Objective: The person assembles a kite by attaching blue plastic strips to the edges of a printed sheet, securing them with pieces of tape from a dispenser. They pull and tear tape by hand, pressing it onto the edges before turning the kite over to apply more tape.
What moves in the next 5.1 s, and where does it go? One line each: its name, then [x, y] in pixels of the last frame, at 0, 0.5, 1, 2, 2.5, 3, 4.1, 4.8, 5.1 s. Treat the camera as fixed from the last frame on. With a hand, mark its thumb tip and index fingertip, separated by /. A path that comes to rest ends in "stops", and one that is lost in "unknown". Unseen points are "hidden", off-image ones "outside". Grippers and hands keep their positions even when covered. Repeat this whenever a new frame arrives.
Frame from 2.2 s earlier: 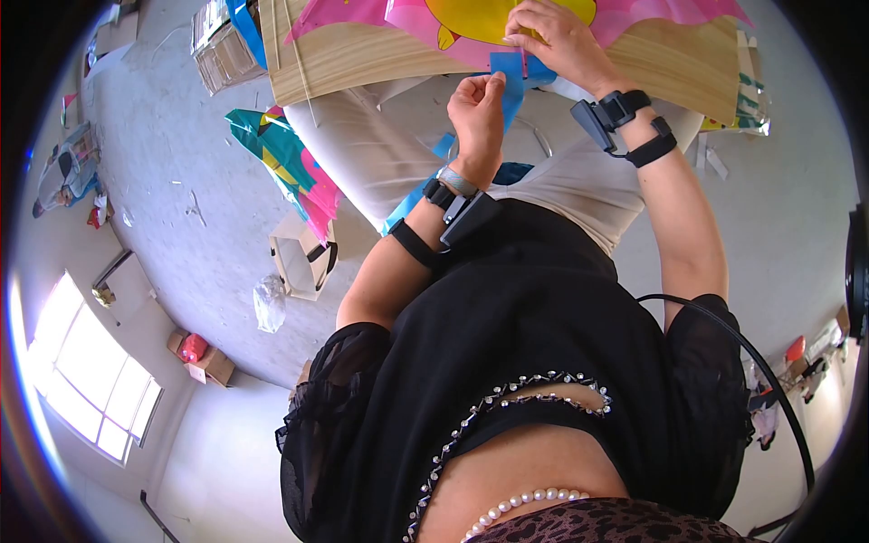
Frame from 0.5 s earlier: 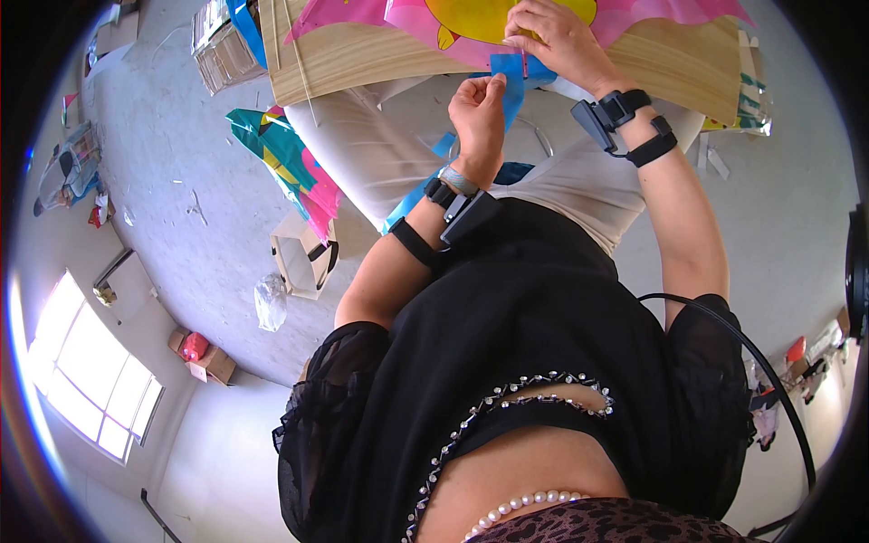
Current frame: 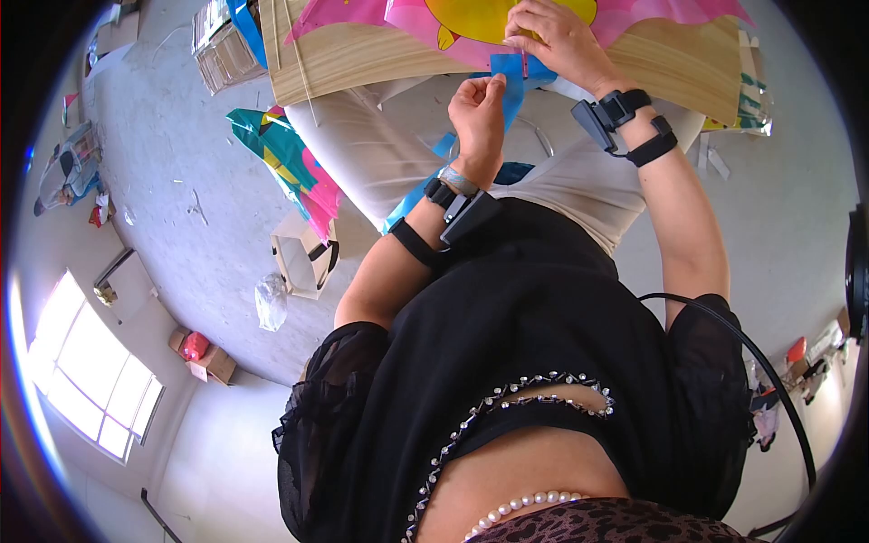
Pikachu printed kite sheet: [489, 19] [489, 19] [488, 19] [487, 19] [486, 18] [486, 17] [489, 4] outside outside

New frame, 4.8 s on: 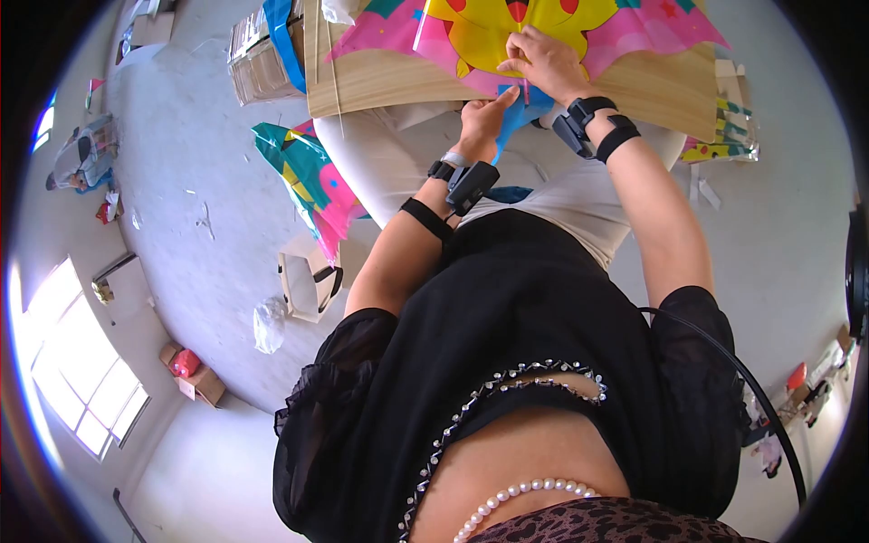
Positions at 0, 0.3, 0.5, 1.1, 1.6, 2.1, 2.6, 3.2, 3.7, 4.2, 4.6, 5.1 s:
Pikachu printed kite sheet: [513, 19] [517, 10] [517, 6] outside [516, 3] [516, 2] [517, 2] [517, 7] [517, 5] outside outside outside
blue plastic strip: [511, 125] [511, 127] [511, 128] [509, 124] [486, 142] [486, 142] [506, 112] [506, 130] [505, 130] [496, 135] [477, 161] [477, 161]
left hand: [515, 86]/[514, 101] [514, 90]/[510, 103] [511, 91]/[510, 103] [512, 91]/[507, 100] [472, 92]/[487, 104] [466, 115]/[474, 114] [502, 120]/[482, 109] [509, 113]/[508, 118] [504, 120]/[503, 124] [483, 125]/[485, 131] [484, 54]/[480, 53] [490, 33]/outside
right hand: [500, 64]/[518, 53] [503, 56]/[519, 51] [509, 48]/[516, 47] [516, 50]/[520, 49] [515, 49]/[515, 47] [509, 76]/[516, 52] [501, 59]/[517, 52] [519, 66]/[506, 60] [509, 75]/[505, 60] [502, 71]/[507, 61] [511, 75]/[509, 60] [589, 6]/outside

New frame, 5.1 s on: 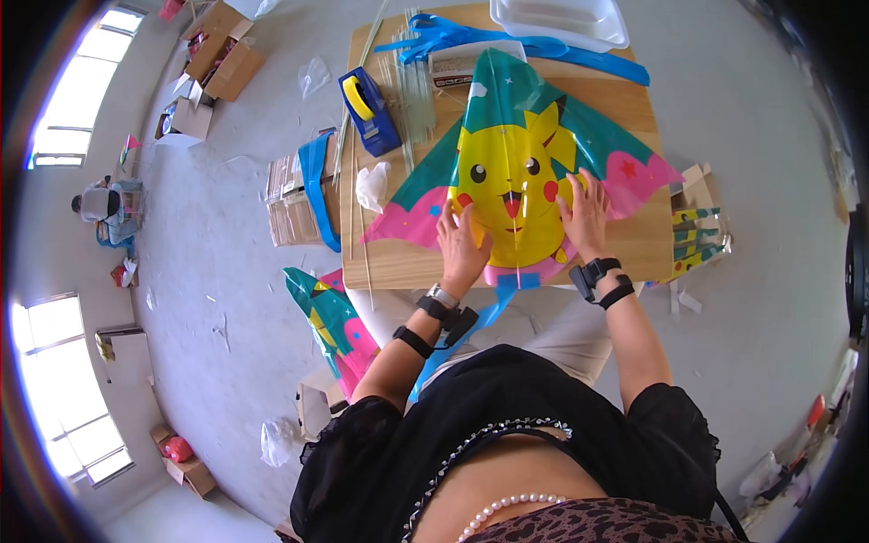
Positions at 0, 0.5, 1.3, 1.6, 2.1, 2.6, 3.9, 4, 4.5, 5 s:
Pikachu printed kite sheet: [513, 179] [540, 173] [533, 174] [528, 170] [527, 185] [527, 185] [548, 196] [535, 214] [512, 213] [512, 213]
blue plastic strip: hidden hidden [553, 33] outside [475, 179] [523, 315] [556, 335] [537, 332] [463, 310] [460, 344]
left hand: [486, 236]/[469, 204] [535, 139]/[533, 110] [560, 22]/[563, 18] outside [481, 226]/[487, 211] [488, 334]/[488, 318] [523, 256]/[533, 251] [504, 274]/[532, 275] [432, 287]/[445, 272] [456, 325]/[470, 346]
right hand: [562, 199]/[571, 177] [567, 173]/[569, 147] [571, 170]/[571, 142] [570, 173]/[572, 145] [556, 189]/[507, 189] [573, 258]/[562, 237] [555, 283]/[545, 261] [530, 294]/[521, 275] [481, 333]/[475, 323] [458, 293]/[436, 289]

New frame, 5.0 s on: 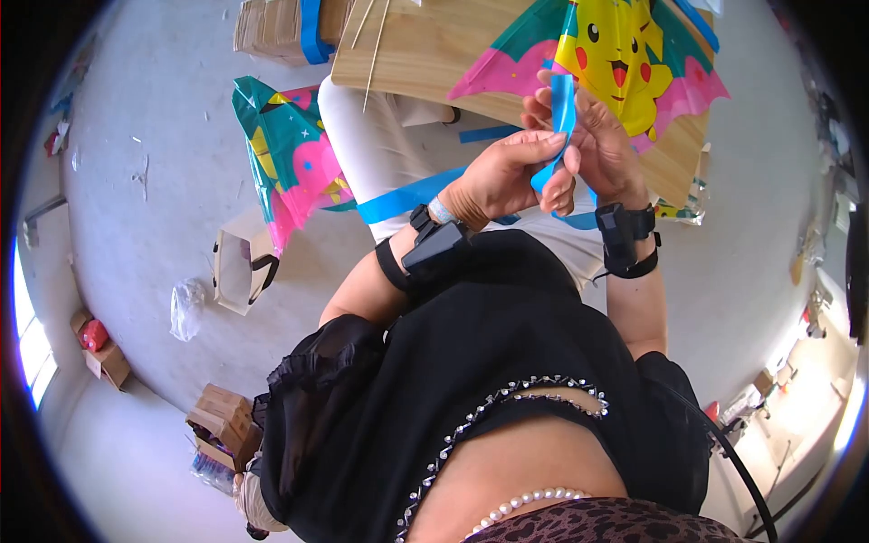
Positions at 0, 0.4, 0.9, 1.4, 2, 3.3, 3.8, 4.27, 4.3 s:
blue plastic strip: [554, 160] [536, 156] [525, 146] [542, 129] [537, 134] [492, 131] stops
left hand: [558, 132]/[576, 166] [540, 127]/[538, 164] [527, 108]/[559, 164] [528, 130]/[551, 149] [523, 128]/[551, 149] [486, 104]/[488, 114] stops
right hand: [587, 89]/[540, 78] [578, 72]/[533, 71] [555, 91]/[547, 92] [564, 71]/[568, 86] [556, 69]/[566, 90] [495, 71]/[502, 69] [490, 76]/[501, 71] stops

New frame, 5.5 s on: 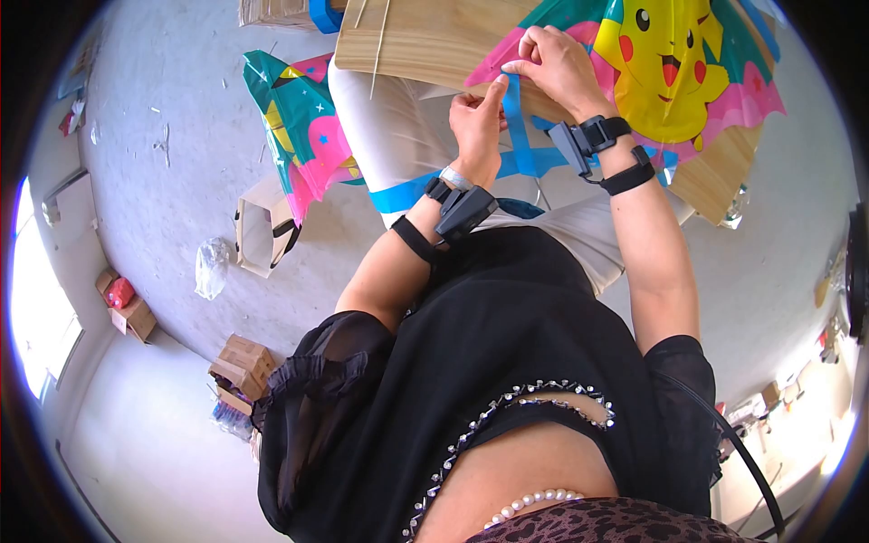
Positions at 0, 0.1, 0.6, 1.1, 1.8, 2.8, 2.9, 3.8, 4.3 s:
Pikachu printed kite sheet: [660, 61] [660, 60] [657, 56] [655, 41] [647, 23] [614, 28] [611, 27] [649, 53] [640, 51]
piece of clear tape: hidden hidden hidden hidden outside hidden hidden hidden [513, 66]
right hand: [506, 64]/[532, 56] [506, 64]/[532, 56] [512, 53]/[533, 51] [510, 57]/[531, 52] outside outside outside [518, 44]/[521, 47] [514, 68]/[520, 64]

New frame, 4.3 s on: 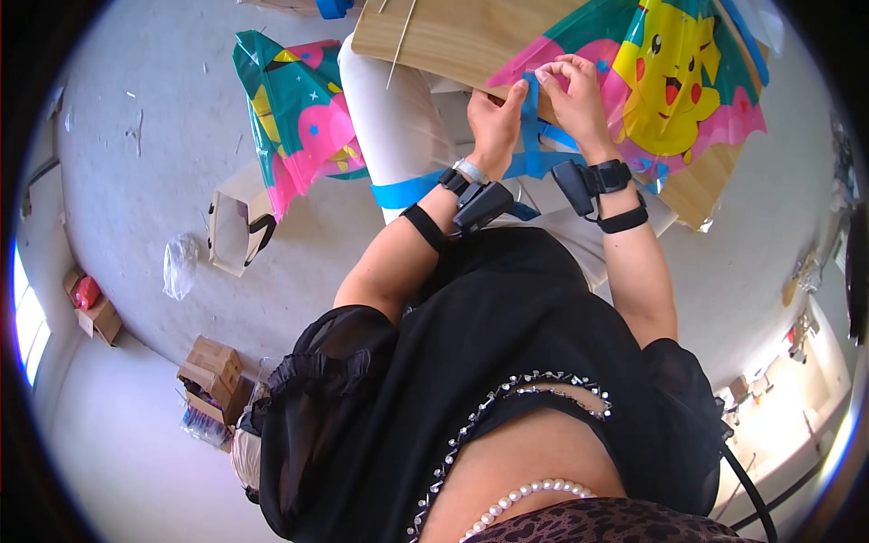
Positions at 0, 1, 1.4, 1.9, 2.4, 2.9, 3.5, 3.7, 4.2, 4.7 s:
Pikachu printed kite sheet: [659, 76] [658, 77] [660, 76] [660, 77] [665, 79] [670, 82] [678, 87] [680, 87] [683, 80] [683, 78]
left hand: [521, 81]/[518, 88] [523, 82]/[515, 86] [523, 81]/[516, 86] [525, 86]/[512, 82] [526, 78]/[517, 81] [527, 83]/[512, 77] [521, 79]/[517, 92] [524, 76]/[512, 94] [536, 83]/[520, 97] [513, 66]/[490, 82]
right hand: [537, 74]/[541, 71] [535, 73]/[541, 72] [536, 73]/[542, 72] [535, 75]/[542, 73] [537, 75]/[547, 70] [531, 65]/[559, 59] [549, 45]/[563, 51] [553, 47]/[561, 50] [629, 83]/[632, 76] [729, 132]/[733, 129]

